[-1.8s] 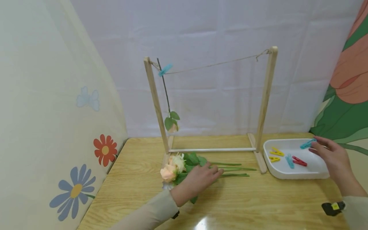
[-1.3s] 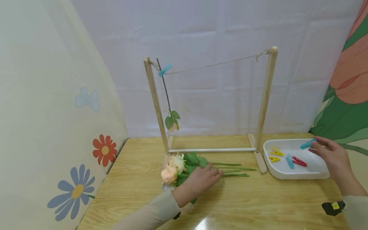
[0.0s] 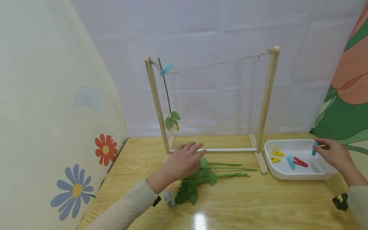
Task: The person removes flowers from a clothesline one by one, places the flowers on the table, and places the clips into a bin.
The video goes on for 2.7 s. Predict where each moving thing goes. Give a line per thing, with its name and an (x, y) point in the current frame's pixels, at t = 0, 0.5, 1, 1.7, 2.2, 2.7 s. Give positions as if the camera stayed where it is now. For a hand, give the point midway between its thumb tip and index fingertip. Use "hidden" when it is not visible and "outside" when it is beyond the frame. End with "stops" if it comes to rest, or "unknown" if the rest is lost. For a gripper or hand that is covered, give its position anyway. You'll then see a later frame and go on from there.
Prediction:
blue clothespin: (315, 149) (306, 155) stops
left hand: (191, 157) (185, 144) (175, 131) (165, 118) (160, 108) (158, 101)
right hand: (301, 143) (298, 142) (294, 135) (284, 126) (275, 119) (266, 113)

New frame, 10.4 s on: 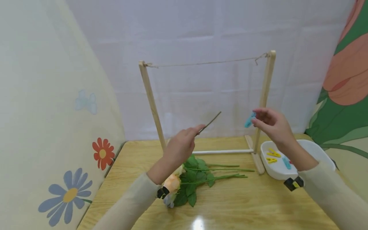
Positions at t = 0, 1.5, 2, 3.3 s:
pale peach rose with dark stem: (194, 135) (192, 160) (191, 161) (189, 162)
blue clothespin: (250, 119) (275, 137) (281, 141) (279, 166)
left hand: (187, 131) (199, 154) (202, 158) (204, 163)
right hand: (239, 117) (263, 134) (269, 138) (272, 151)

